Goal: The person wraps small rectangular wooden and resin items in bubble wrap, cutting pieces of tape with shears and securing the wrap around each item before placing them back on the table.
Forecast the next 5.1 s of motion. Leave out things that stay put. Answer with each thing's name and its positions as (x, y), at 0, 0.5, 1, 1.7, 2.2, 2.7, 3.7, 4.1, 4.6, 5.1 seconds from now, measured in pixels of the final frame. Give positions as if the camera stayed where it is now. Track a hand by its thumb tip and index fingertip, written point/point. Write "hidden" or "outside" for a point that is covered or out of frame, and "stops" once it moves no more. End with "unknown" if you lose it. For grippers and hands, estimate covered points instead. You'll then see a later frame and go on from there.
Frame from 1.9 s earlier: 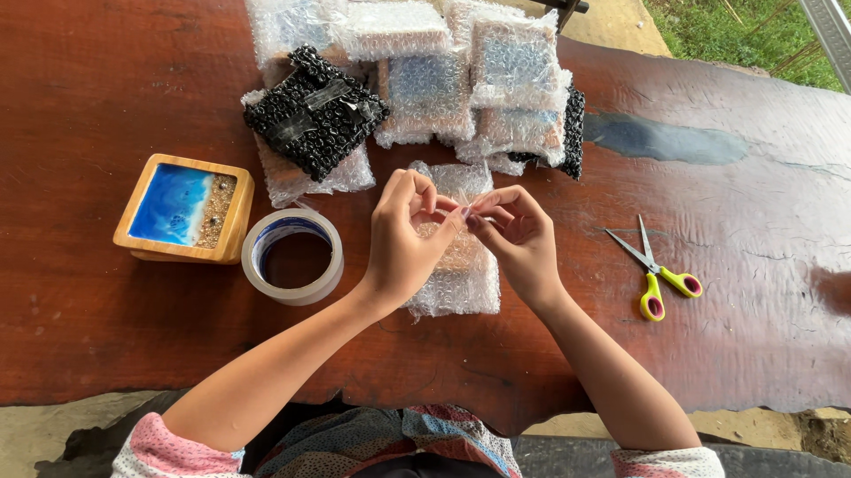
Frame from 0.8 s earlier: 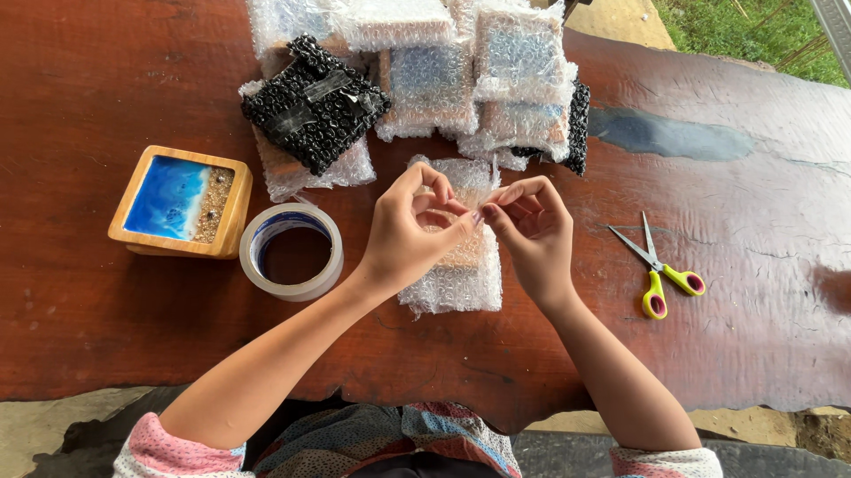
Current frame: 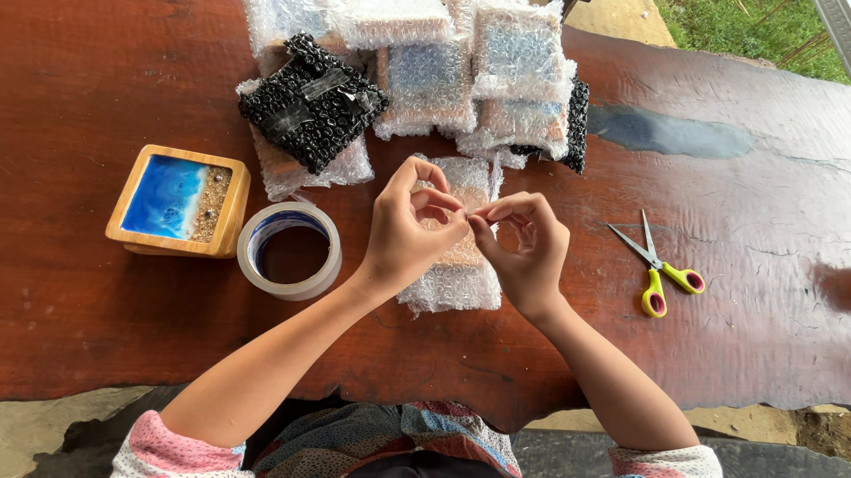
piece of clear tape: (468, 214) (491, 209) (484, 215) (478, 214) (473, 210) (473, 207) (484, 232) (480, 210) (478, 213) (484, 208)
left hand: (460, 214)/(443, 197) (440, 204)/(443, 189) (479, 219)/(465, 203) (474, 219)/(453, 201) (466, 219)/(446, 209) (471, 208)/(450, 203) (479, 224)/(463, 220) (466, 212)/(451, 208) (475, 221)/(465, 211) (477, 210)/(476, 212)
right hand: (471, 217)/(495, 220) (497, 200)/(512, 204) (495, 207)/(511, 204) (484, 209)/(504, 195) (478, 210)/(499, 200) (476, 211)/(485, 203) (494, 223)/(501, 221) (492, 210)/(497, 209) (482, 211)/(491, 209) (496, 207)/(497, 214)

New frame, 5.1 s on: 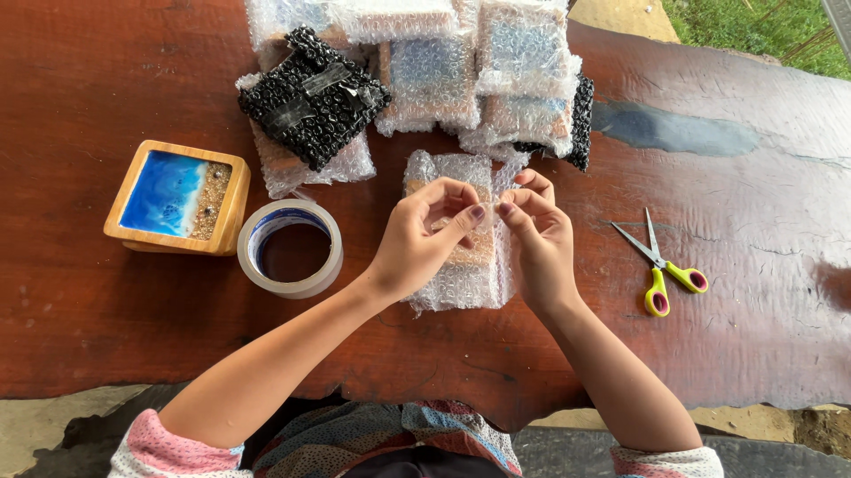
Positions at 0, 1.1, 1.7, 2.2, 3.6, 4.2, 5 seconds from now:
coaster in clear bubble wrap: (463, 239) (463, 239) (463, 239) (463, 239) (460, 231) (451, 229) (449, 228)
piece of clear tape: (488, 206) (477, 195) (479, 203) (484, 203) (468, 212) (465, 209) (452, 211)
left hand: (481, 208)/(480, 210) (471, 201)/(467, 201) (477, 208)/(471, 200) (478, 215)/(473, 196) (450, 239)/(454, 223) (479, 317)/(474, 259) (473, 314)/(472, 257)
right hand: (500, 205)/(501, 212) (500, 198)/(490, 193) (483, 214)/(492, 211) (488, 208)/(493, 210) (494, 196)/(487, 198) (477, 202)/(478, 202) (457, 217)/(458, 210)

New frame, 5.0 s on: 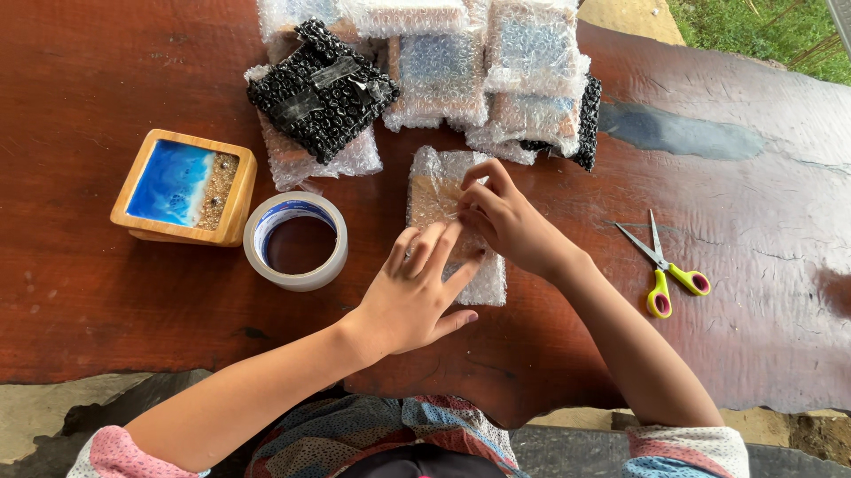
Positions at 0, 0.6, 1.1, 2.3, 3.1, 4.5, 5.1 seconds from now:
roll of clear tape: (295, 240) (295, 240) (295, 240) (295, 240) (410, 283) (423, 281) (420, 283)
left hand: (477, 313)/(477, 256) (476, 317)/(476, 262) (471, 325)/(470, 271) (391, 286)/(365, 221) (402, 336)/(388, 308) (441, 330)/(418, 303) (441, 334)/(422, 311)
right hand: (462, 215)/(464, 209) (463, 202)/(475, 196) (466, 219)/(475, 211) (504, 242)/(494, 201) (478, 242)/(459, 217) (503, 261)/(494, 263) (506, 294)/(517, 291)

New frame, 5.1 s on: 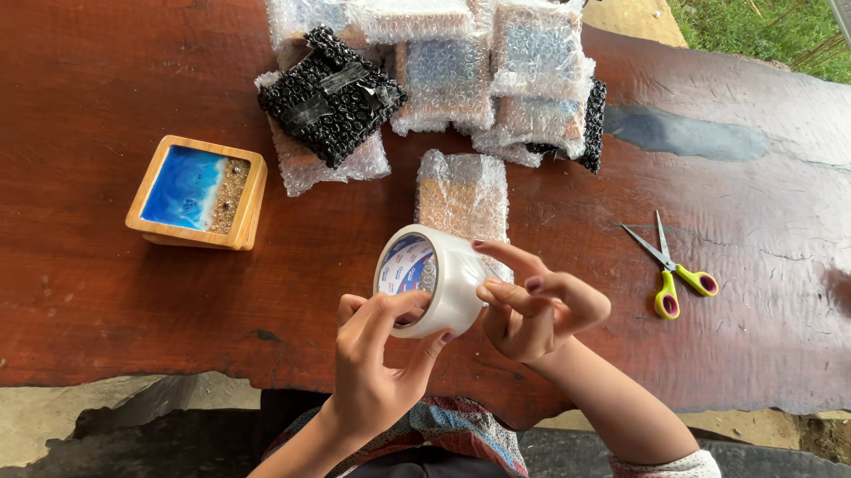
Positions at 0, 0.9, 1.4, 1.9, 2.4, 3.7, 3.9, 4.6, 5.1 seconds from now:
roll of clear tape: (428, 281) (427, 308) (412, 299) (407, 300) (404, 300) (418, 290) (417, 290) (398, 303) (395, 303)
yellow-handled scissors: (670, 266) (670, 266) (670, 266) (670, 266) (670, 266) (670, 266) (670, 266) (539, 265) (503, 254)
left hand: (449, 332)/(430, 309) (455, 327)/(409, 347) (441, 310)/(392, 303) (432, 311)/(392, 234) (434, 311)/(398, 244) (439, 300)/(441, 197) (440, 301)/(441, 196) (431, 317)/(431, 206) (432, 320)/(430, 210)
right hand: (513, 291)/(525, 287) (498, 243)/(495, 250) (454, 223)/(457, 228) (447, 234)/(451, 235) (456, 259)/(453, 258) (676, 284)/(687, 268) (668, 305)/(687, 273) (550, 336)/(529, 279) (520, 321)/(497, 272)

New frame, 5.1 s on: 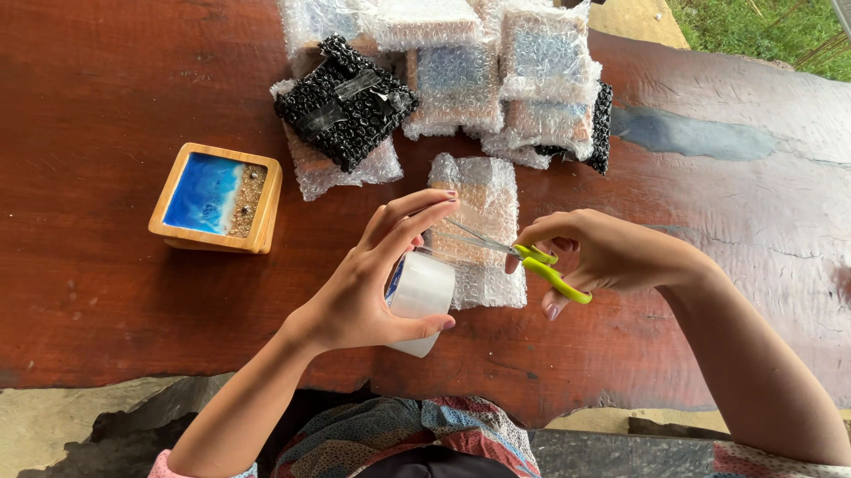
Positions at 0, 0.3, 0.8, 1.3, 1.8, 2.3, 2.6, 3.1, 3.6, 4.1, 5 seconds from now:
roll of clear tape: (420, 301) (421, 303) (421, 302) (420, 302) (421, 303) (424, 303) (425, 304) (418, 303) (411, 306) (414, 308) (330, 230)
yellow-handled scissors: (521, 254) (524, 256) (526, 257) (525, 262) (564, 241) (663, 237) stops
piece of clear tape: hidden hidden hidden (440, 214) (441, 215) (446, 217) (448, 219) (449, 204) (444, 199) (461, 177) (528, 166)
left hand: (453, 319)/(451, 211) (455, 321)/(452, 212) (455, 320)/(450, 210) (453, 321)/(450, 208) (454, 328)/(448, 203) (455, 329)/(450, 204) (456, 329)/(454, 207) (452, 323)/(445, 206) (436, 313)/(381, 231) (437, 325)/(397, 248) (471, 257)/(482, 224)
right hand: (537, 320)/(512, 272) (540, 318)/(519, 279) (550, 287)/(533, 281) (555, 314)/(538, 285) (560, 311)/(575, 269) (668, 286)/(682, 246) (578, 200)/(576, 181) (466, 223)/(456, 190) (453, 219)/(446, 188) (472, 193)/(465, 169) (492, 239)/(490, 221)

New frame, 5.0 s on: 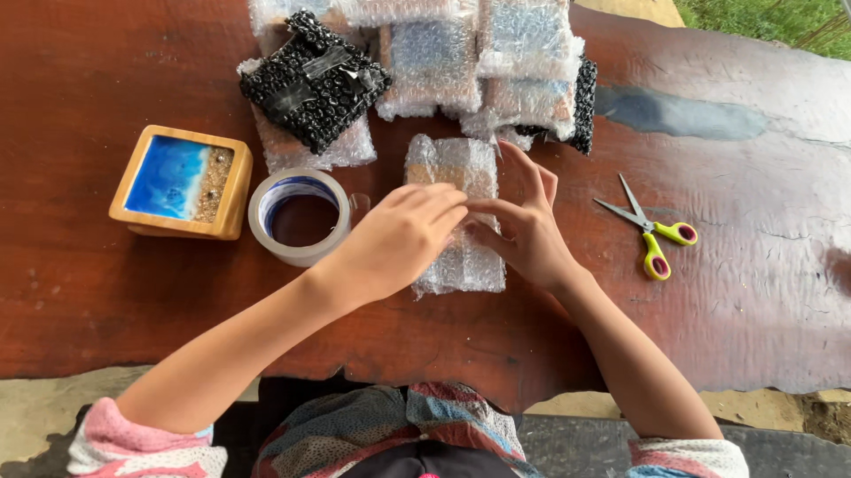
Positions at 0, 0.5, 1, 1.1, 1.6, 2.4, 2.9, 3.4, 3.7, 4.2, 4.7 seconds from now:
coaster in clear bubble wrap: (455, 215) (455, 215) (455, 215) (455, 215) (451, 213) (450, 205) (454, 203) stops
piece of clear tape: (503, 147) (513, 145) (502, 164) (496, 169) (454, 217) (471, 191) (508, 185) (518, 165) (529, 163) (534, 154) (490, 197)
left hand: (449, 243)/(459, 209) (456, 292)/(453, 220) (439, 299)/(462, 252) (435, 296)/(451, 252) (433, 295)/(440, 258) (439, 272)/(442, 252) (449, 242)/(450, 249) (437, 228)/(453, 219) (458, 247)/(466, 245) (445, 241)/(454, 239) (448, 243)/(453, 241)
right hand: (468, 224)/(466, 205) (484, 231)/(462, 194) (483, 257)/(481, 253) (480, 262)/(478, 256) (459, 305)/(483, 258) (485, 255)/(490, 251) (475, 254)/(494, 237) (475, 224)/(492, 215) (471, 221)/(502, 206) (477, 219)/(510, 184) (475, 223)/(506, 192)

